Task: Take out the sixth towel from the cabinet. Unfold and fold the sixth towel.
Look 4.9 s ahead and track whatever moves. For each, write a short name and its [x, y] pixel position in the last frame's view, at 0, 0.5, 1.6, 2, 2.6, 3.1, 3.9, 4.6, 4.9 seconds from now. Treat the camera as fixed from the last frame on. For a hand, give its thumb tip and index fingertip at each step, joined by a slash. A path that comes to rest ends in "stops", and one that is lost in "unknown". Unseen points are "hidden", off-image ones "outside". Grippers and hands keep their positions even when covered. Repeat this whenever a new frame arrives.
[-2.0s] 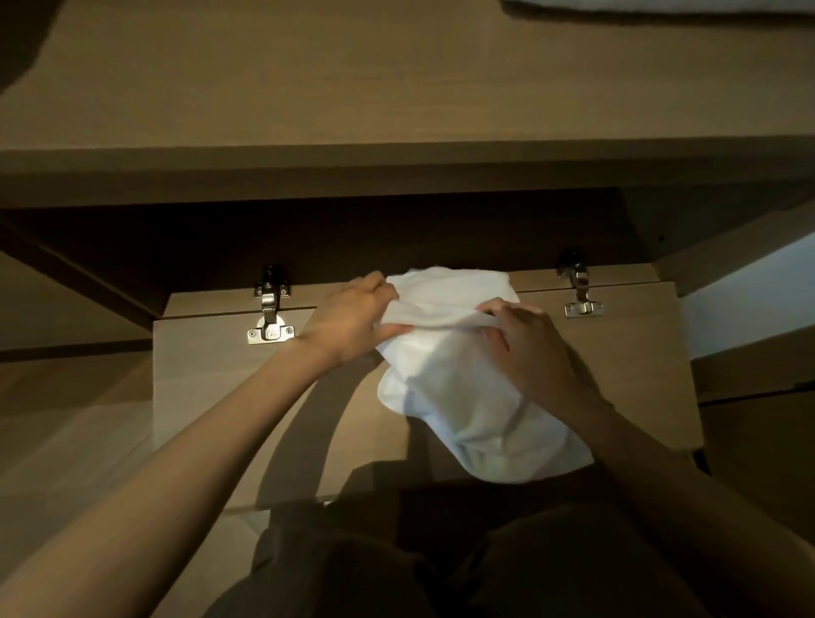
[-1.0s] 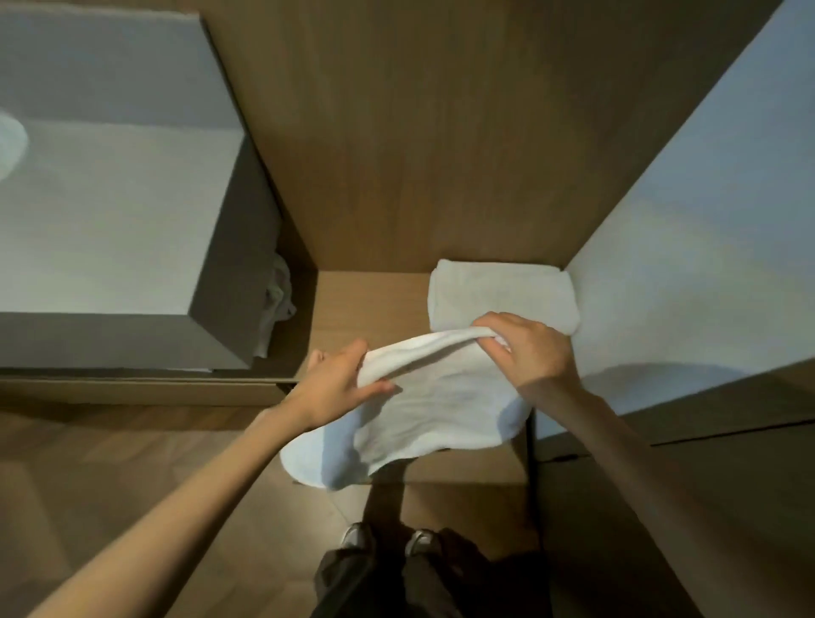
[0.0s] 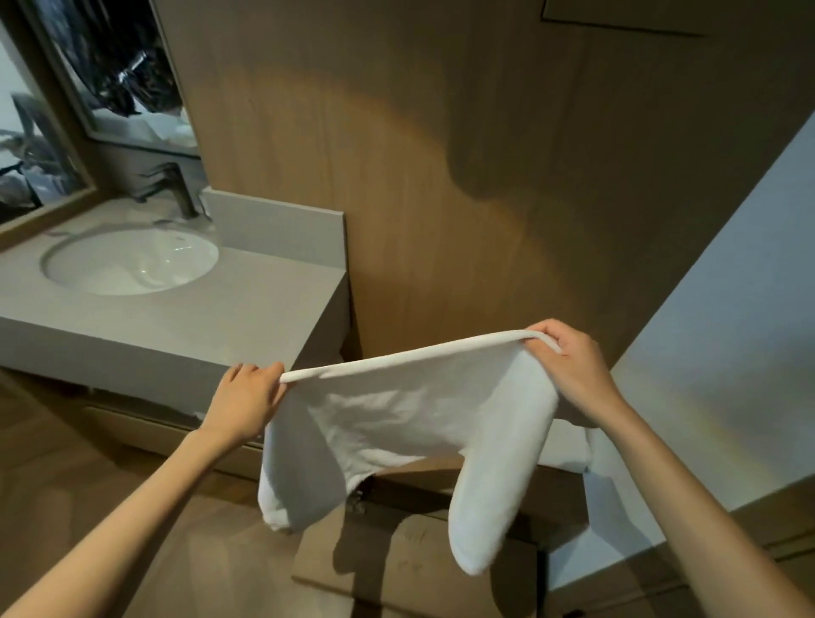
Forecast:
white hand towel: [410, 410] [256, 386] [170, 216] [246, 280] [257, 295] [243, 278] [205, 242] [195, 224] [195, 226]
left hand: [284, 382]/[270, 393] [183, 317]/[157, 337] [143, 112]/[144, 135] [230, 249]/[239, 235] [219, 257]/[226, 256] [217, 214]/[215, 220] [222, 185]/[215, 185] [232, 185]/[232, 175] [229, 192]/[227, 176]
right hand: [523, 336]/[518, 338] [371, 342]/[378, 346] [221, 139]/[229, 144] [261, 275]/[278, 268] [286, 293]/[294, 286] [285, 291]/[294, 288] [263, 208]/[260, 209] [235, 177]/[231, 168] [242, 187]/[242, 174]

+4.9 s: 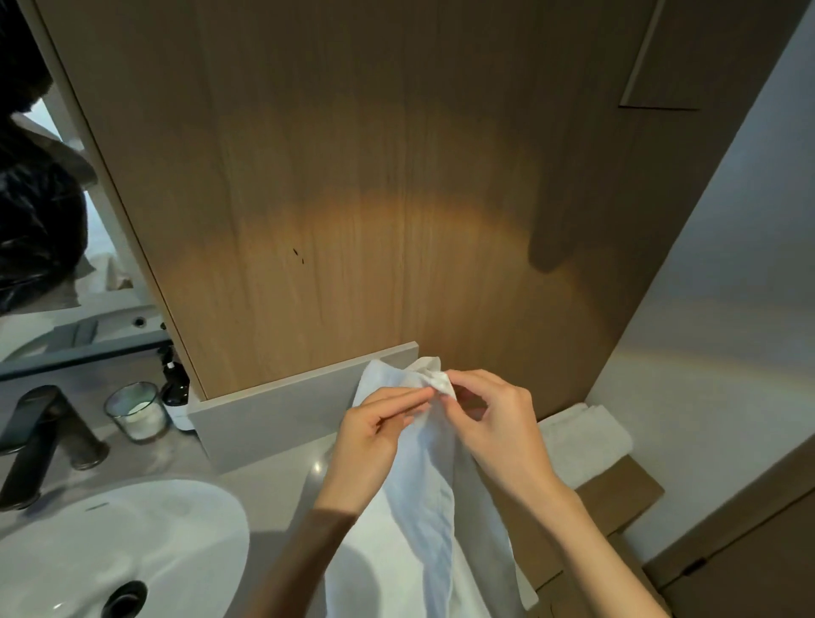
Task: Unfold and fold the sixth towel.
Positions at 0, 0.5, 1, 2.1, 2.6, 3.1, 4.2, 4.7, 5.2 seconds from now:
white hand towel: [420, 503] [515, 528] outside outside outside outside [366, 546] [358, 529] [368, 529]
left hand: [409, 412]/[438, 393] [516, 425]/[526, 375] [756, 524]/[744, 495] [596, 537]/[590, 532] outside outside [212, 469]/[219, 460] [341, 470]/[333, 451] [295, 490]/[285, 463]
right hand: [442, 395]/[430, 375] [600, 378]/[580, 362] outside outside outside [644, 544]/[633, 543] [435, 401]/[433, 405] [342, 456]/[335, 446] [382, 448]/[373, 423]

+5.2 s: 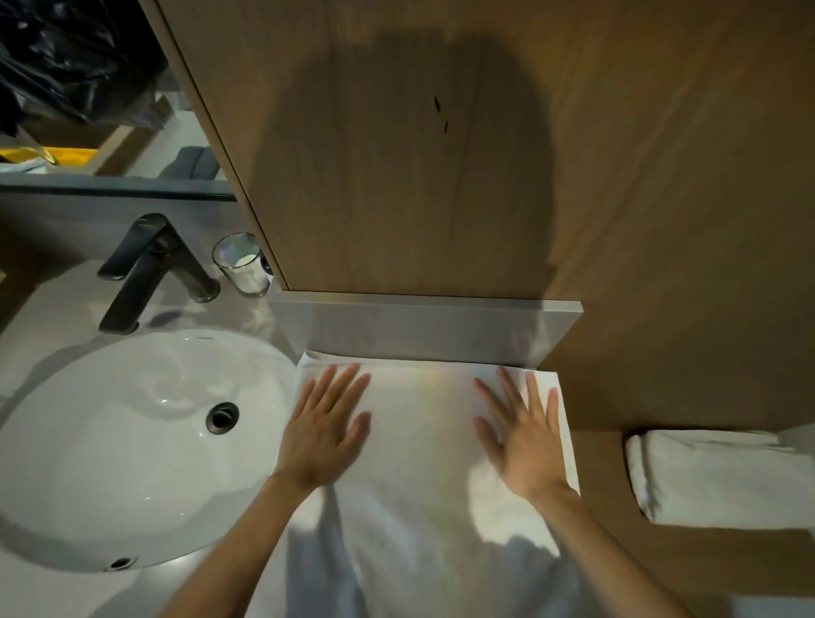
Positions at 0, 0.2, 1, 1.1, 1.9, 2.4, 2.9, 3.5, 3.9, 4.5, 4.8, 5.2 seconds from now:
white hand towel: [427, 497] [428, 501] [415, 544] [419, 547] [406, 568] [412, 570] [406, 582] [418, 616] outside [437, 589] [438, 604] outside
left hand: [365, 413]/[365, 377] [364, 412]/[357, 379] [328, 521]/[325, 461] [323, 528]/[320, 462] [327, 611]/[332, 544] [319, 606]/[327, 544] outside/[313, 566] outside [302, 603]/[303, 554] [367, 531]/[387, 483] [413, 610]/[392, 538] [395, 575]/[418, 520]
right hand: [475, 417]/[476, 377] [487, 423]/[480, 381] [496, 515]/[498, 465] [492, 517]/[495, 469] outside/[582, 612] outside outside outside outside [471, 605]/[462, 545] [468, 616]/[466, 548] outside/[454, 611]

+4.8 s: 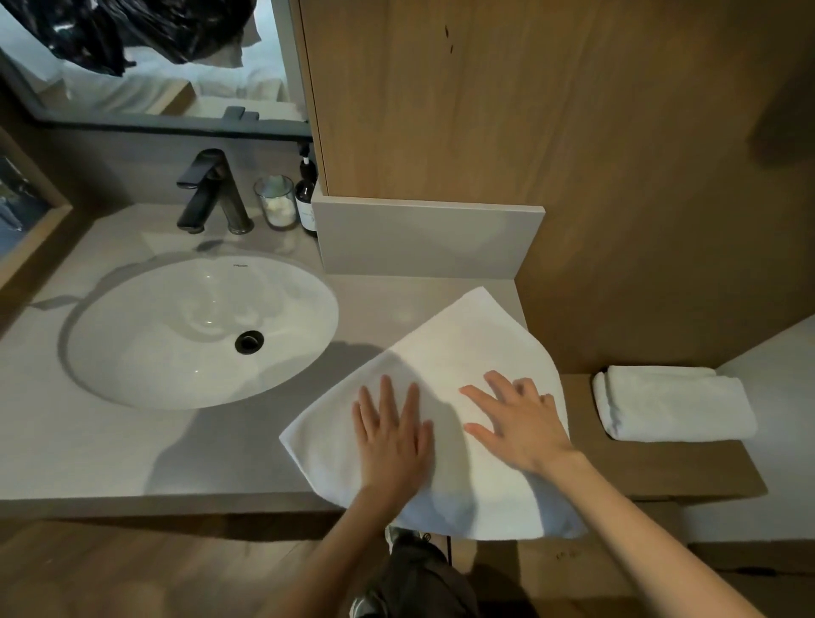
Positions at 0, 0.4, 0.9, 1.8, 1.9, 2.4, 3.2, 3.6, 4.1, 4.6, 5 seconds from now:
white hand towel: [446, 420] [431, 440] [424, 436] [430, 399] [429, 400] [425, 401] [430, 370] [433, 392] stops
left hand: [427, 421]/[408, 384] [412, 403]/[427, 375] [407, 390]/[401, 353] [390, 309]/[389, 287] [373, 306]/[374, 289] [335, 308]/[321, 321] [300, 264]/[313, 262] [296, 374]/[325, 342] [297, 384]/[324, 349] [391, 338]/[393, 313] [416, 350]/[415, 320]
right hand: [469, 421]/[465, 385] [455, 459]/[457, 423] [440, 399]/[456, 359] [467, 310]/[467, 296] [471, 312]/[472, 296] [491, 314]/[504, 313] [548, 285]/[538, 272] [550, 377]/[534, 367] [558, 384]/[534, 369] [479, 345]/[464, 321] [438, 358]/[432, 330]

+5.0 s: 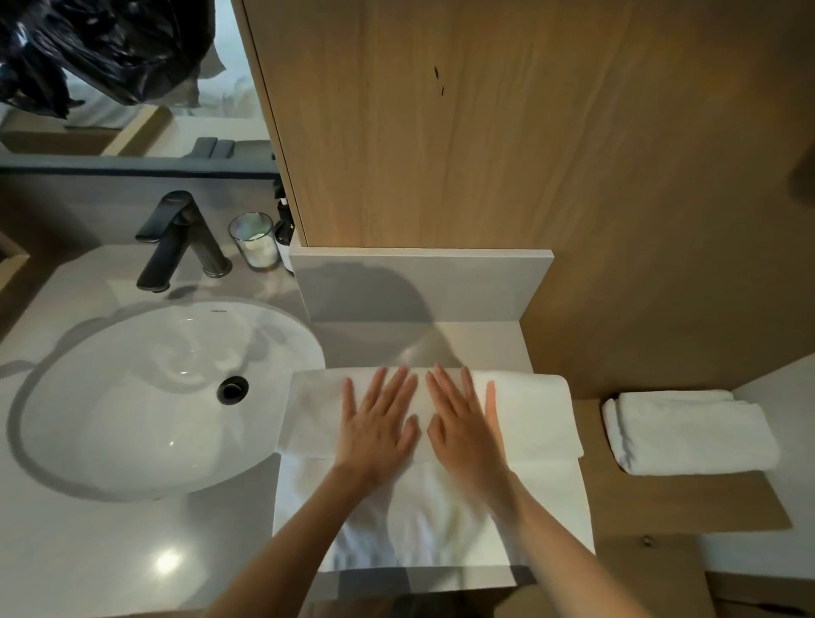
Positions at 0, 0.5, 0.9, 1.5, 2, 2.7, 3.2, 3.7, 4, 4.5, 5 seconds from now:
white hand towel: [430, 465] [429, 467] [428, 466] [425, 412] [433, 437] [424, 440] [421, 445] stops
left hand: [412, 416]/[410, 377] [367, 407]/[351, 366] [349, 400]/[335, 364] [312, 366]/[315, 352] [318, 495]/[346, 444] [447, 426]/[452, 391] [444, 426]/[448, 389] [445, 425]/[448, 392] [444, 424]/[447, 391] [444, 428]/[448, 394] [434, 425]/[435, 393]
right hand: [438, 422]/[430, 386] [500, 412]/[515, 374] [491, 408]/[491, 365] [537, 370]/[526, 358] [537, 477]/[512, 445] [551, 397]/[558, 384] [565, 391]/[562, 398] [564, 389]/[560, 404] [552, 377]/[574, 403] [560, 390]/[571, 412] [557, 380]/[549, 371]

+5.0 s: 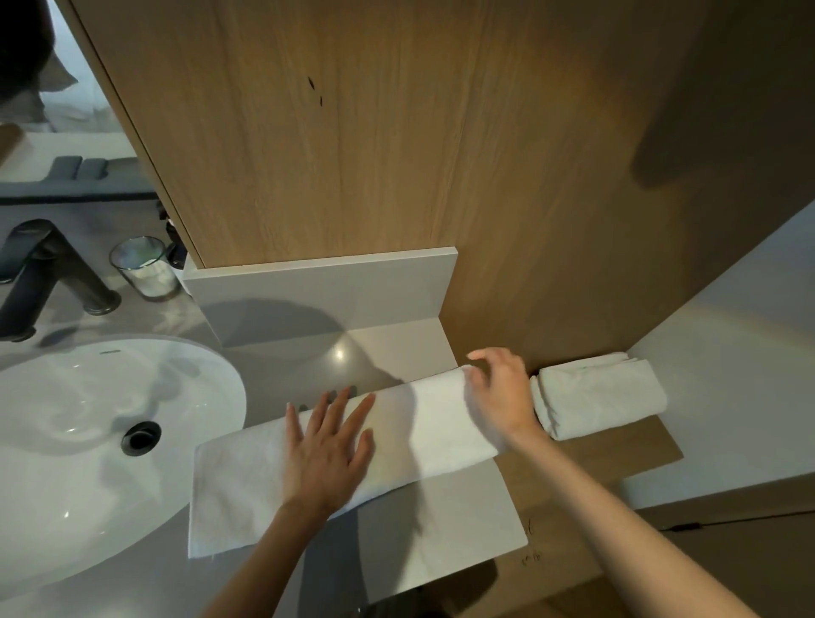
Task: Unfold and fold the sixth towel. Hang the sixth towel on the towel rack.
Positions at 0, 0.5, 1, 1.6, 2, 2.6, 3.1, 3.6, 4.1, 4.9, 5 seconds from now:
white hand towel: [354, 456] [355, 452] [345, 466] [361, 512] [370, 501] [786, 437] hidden hidden hidden hidden hidden
left hand: [367, 432]/[365, 400] [320, 443]/[311, 406] [264, 485]/[245, 442] [248, 533]/[234, 481] [250, 509]/[231, 459] outside unknown
right hand: [476, 367]/[468, 359] [414, 408]/[416, 375] [425, 417]/[450, 385] [474, 469]/[504, 464] [485, 436]/[506, 422] unknown

